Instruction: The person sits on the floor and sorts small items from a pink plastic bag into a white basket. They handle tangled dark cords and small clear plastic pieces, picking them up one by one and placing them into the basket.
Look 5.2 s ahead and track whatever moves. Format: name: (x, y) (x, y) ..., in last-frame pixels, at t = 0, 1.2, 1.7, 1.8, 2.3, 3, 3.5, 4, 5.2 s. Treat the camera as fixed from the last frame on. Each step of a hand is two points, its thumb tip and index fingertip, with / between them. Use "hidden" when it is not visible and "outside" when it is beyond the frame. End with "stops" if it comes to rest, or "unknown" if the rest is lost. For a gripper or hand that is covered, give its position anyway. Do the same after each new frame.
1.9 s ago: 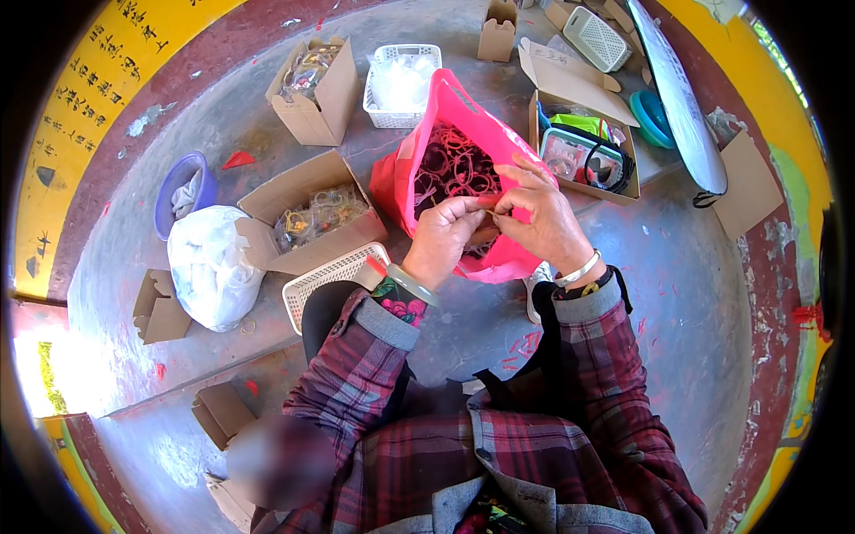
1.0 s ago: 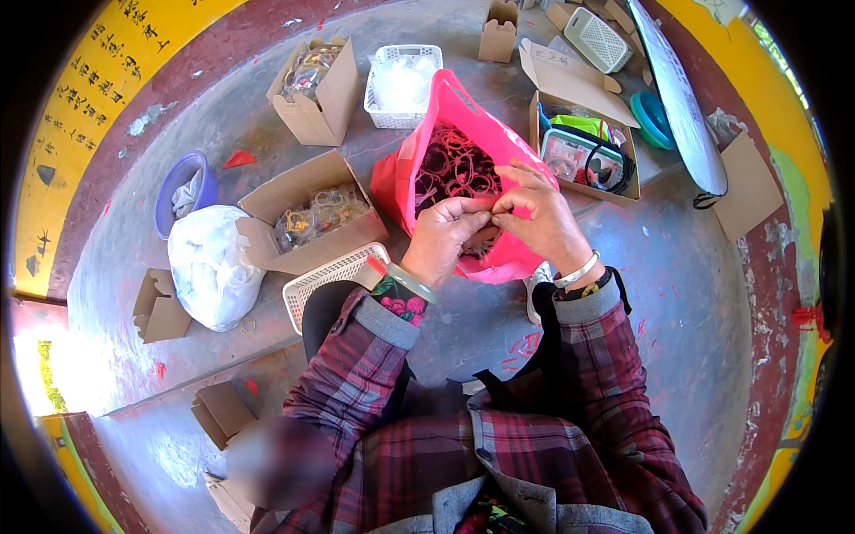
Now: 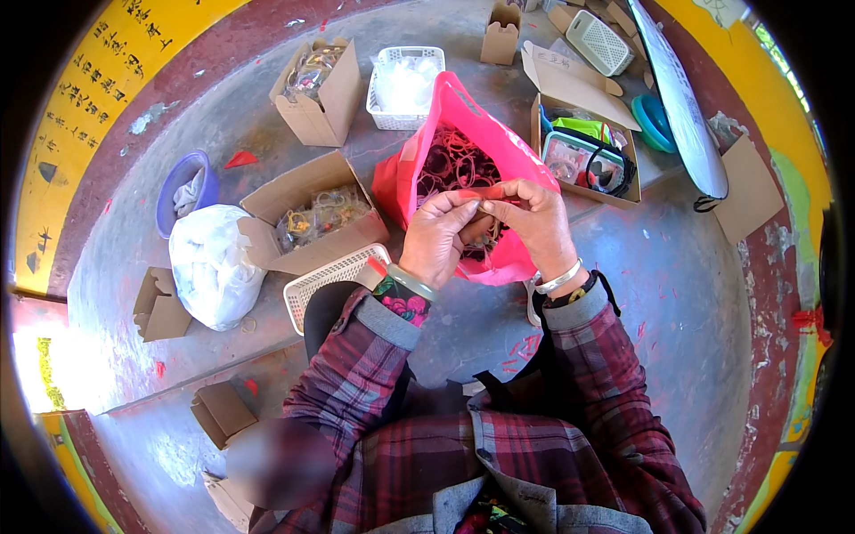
left hand: (470, 202)/(476, 199) (466, 198)/(474, 195) (462, 199)/(474, 195) (460, 198)/(471, 194) (458, 197)/(468, 193) (465, 201)/(476, 200) (480, 211)/(485, 206) (484, 219)/(491, 208) (491, 232)/(497, 225)
right hand: (487, 207)/(492, 199) (498, 193)/(494, 190) (501, 190)/(496, 188) (498, 193)/(495, 191) (497, 196)/(494, 198) (493, 198)/(491, 191) (493, 209)/(490, 202) (495, 219)/(496, 213) (499, 224)/(503, 223)

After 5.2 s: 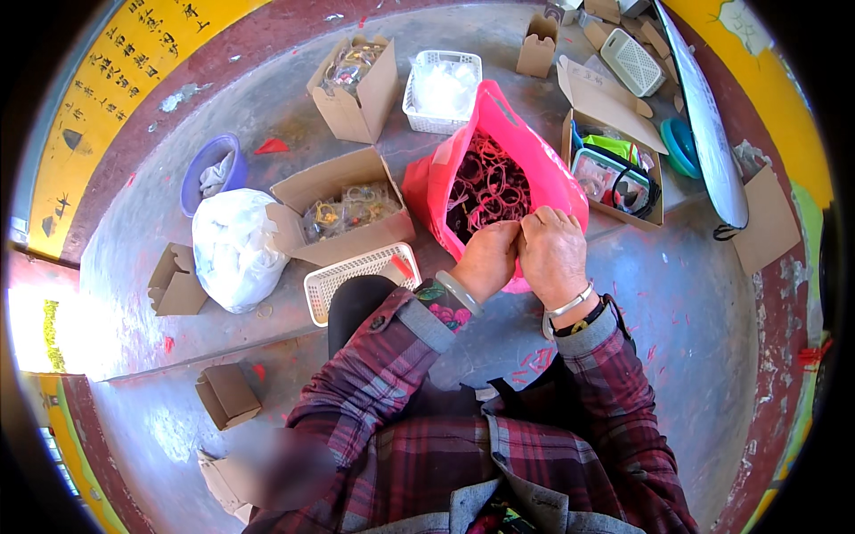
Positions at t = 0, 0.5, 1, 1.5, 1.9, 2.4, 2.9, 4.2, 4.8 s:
thin red peel-off strip: hidden hidden hidden hidden hidden (528, 219) (623, 243) hidden hidden
left hand: (517, 241)/(523, 235) (515, 244)/(519, 242) (515, 248)/(517, 246) (514, 243)/(518, 240) (519, 233)/(525, 220) (513, 220)/(520, 218) (499, 212)/(508, 213) stops
right hand: (526, 233)/(531, 233) (527, 236)/(528, 234) (526, 234)/(530, 234) (527, 234)/(531, 232) (529, 227)/(532, 228) (539, 220)/(536, 219) (638, 243)/(633, 241) (651, 372)/(651, 379) (636, 253)/(626, 247)

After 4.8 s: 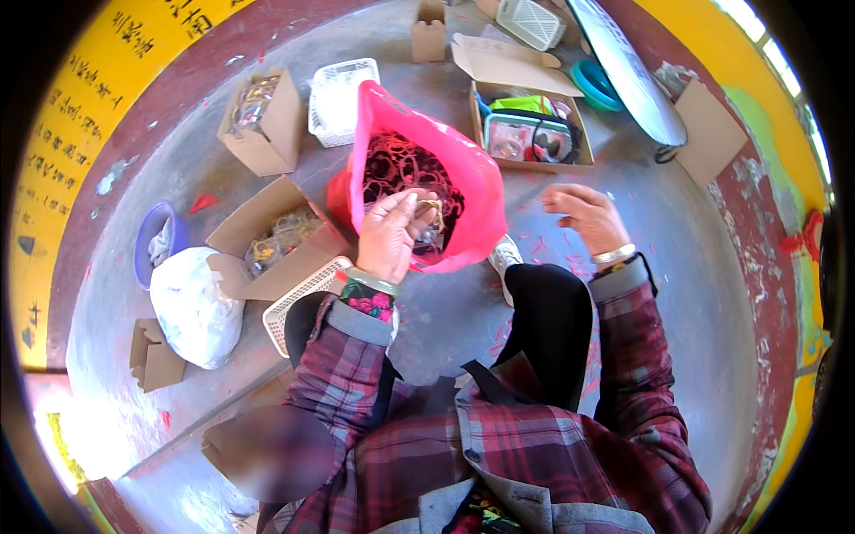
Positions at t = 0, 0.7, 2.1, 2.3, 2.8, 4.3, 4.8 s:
clear packet of tan cord bracelets: (429, 222) (431, 223) (436, 230) (435, 230) (436, 231) (439, 217) (480, 240)
left hand: (408, 196)/(421, 192) (421, 199)/(430, 195) (415, 203)/(428, 203) (410, 201)/(426, 202) (420, 203)/(429, 206) (424, 196)/(436, 195) (464, 245)/(468, 239)
right hand: (560, 196)/(549, 194) (441, 197)/(436, 193) (448, 208)/(436, 205) (450, 209)/(438, 210) (454, 213)/(438, 217) (455, 193)/(450, 192) (501, 216)/(494, 215)

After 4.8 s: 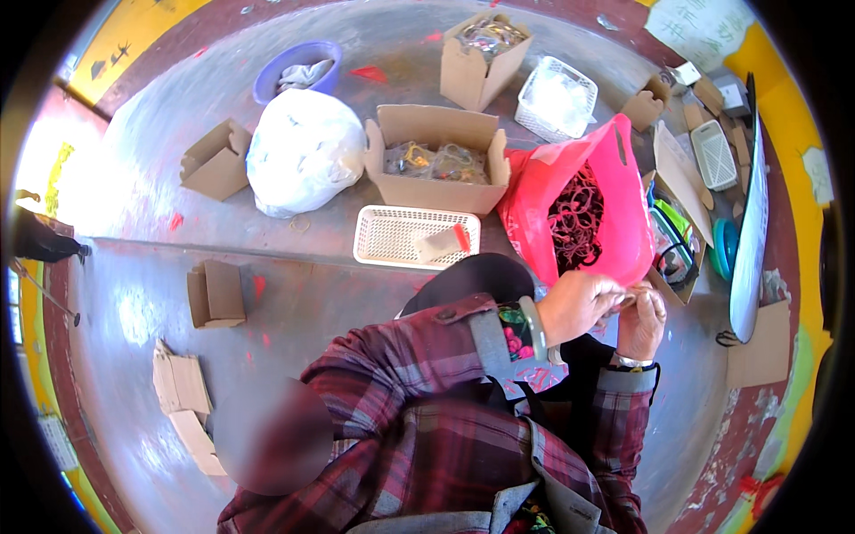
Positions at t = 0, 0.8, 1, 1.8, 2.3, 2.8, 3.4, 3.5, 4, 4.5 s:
clear packet of tan cord bracelets: (623, 302) (609, 304) (605, 306) (598, 302) (600, 299) (596, 299) (597, 297) (597, 298) (594, 302) (593, 306)
stack of clear bags with red strips: (442, 244) (442, 244) (450, 240) (390, 185) (340, 165) (347, 157) (360, 159) (362, 160) (414, 225) (444, 243)
left hand: (617, 298)/(618, 295) (443, 252)/(429, 232) (441, 248)/(429, 234) (394, 195)/(409, 186) (348, 174)/(360, 155) (355, 171)/(363, 157) (364, 165)/(381, 152) (365, 167)/(384, 156) (413, 233)/(415, 229) (433, 246)/(435, 239)
right hand: (644, 297)/(640, 292) (638, 291)/(631, 289) (630, 294)/(625, 289) (624, 286)/(618, 287) (623, 284)/(618, 285) (622, 282)/(617, 284) (621, 281)/(615, 285) (620, 282)/(615, 286) stops

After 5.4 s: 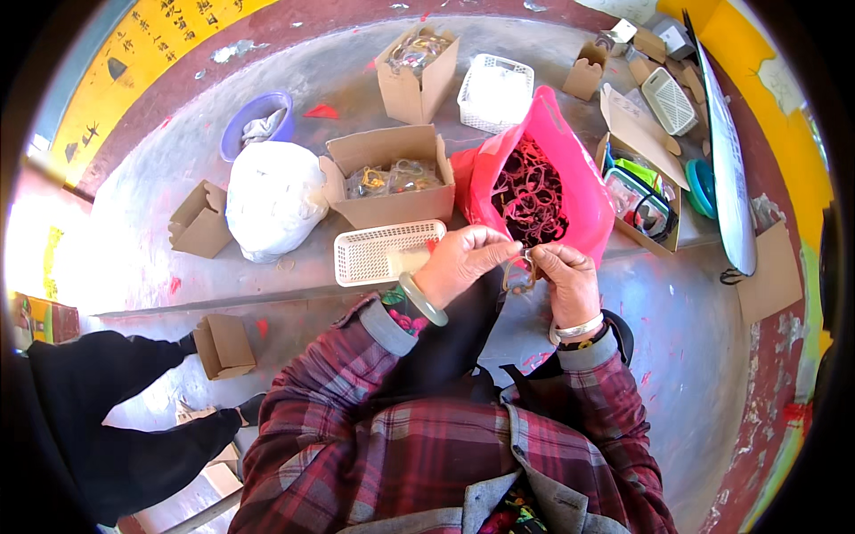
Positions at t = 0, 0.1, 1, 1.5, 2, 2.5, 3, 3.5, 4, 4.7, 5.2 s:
clear packet of tan cord bracelets: (521, 274) (524, 282) (523, 300) (525, 301) (400, 155) (412, 177) stops
single clear bag with red strip: hidden hidden hidden hidden hidden hidden hidden hidden hidden (414, 249) (553, 178)
left hand: (507, 246)/(511, 248) (519, 263)/(520, 261) (520, 283)/(518, 281) (522, 287)/(520, 285) (373, 153)/(376, 153) (350, 155)/(358, 166) (413, 259)/(404, 243) (412, 263)/(405, 241) (411, 255)/(411, 255) (406, 237)/(412, 238) (545, 185)/(546, 187)
right hand: (539, 252)/(532, 252) (542, 260)/(533, 261) (542, 286)/(540, 286) (548, 281)/(542, 285) (573, 254)/(559, 260) (573, 251)/(562, 256) (564, 255)/(554, 260) (555, 259)/(545, 266) (550, 262)/(540, 270) (546, 266)/(537, 274) (572, 190)/(559, 184)

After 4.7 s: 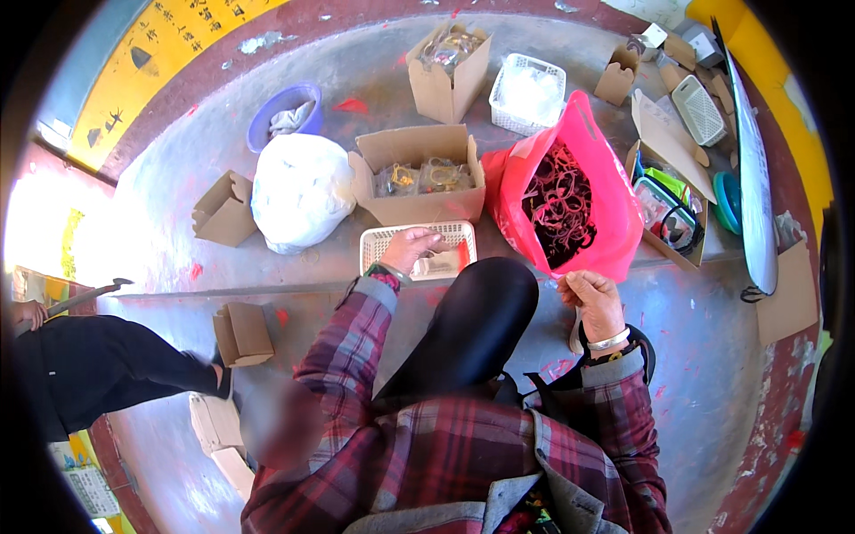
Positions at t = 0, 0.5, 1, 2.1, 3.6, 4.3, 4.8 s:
single clear bag with red strip: (442, 248) (586, 186) (591, 191) (590, 207) (590, 236) (582, 242) (582, 253)
left hand: (435, 236)/(440, 237) (578, 193)/(579, 195) (583, 198)/(587, 202) (587, 208)/(589, 204) (588, 226)/(589, 232) (588, 229)/(590, 234) (585, 255)/(590, 253)
right hand: (573, 275)/(564, 282) (605, 201)/(592, 193) (600, 211)/(594, 208) (592, 218)/(595, 221) (615, 224)/(619, 208) (603, 230)/(605, 228) (601, 240)/(600, 242)

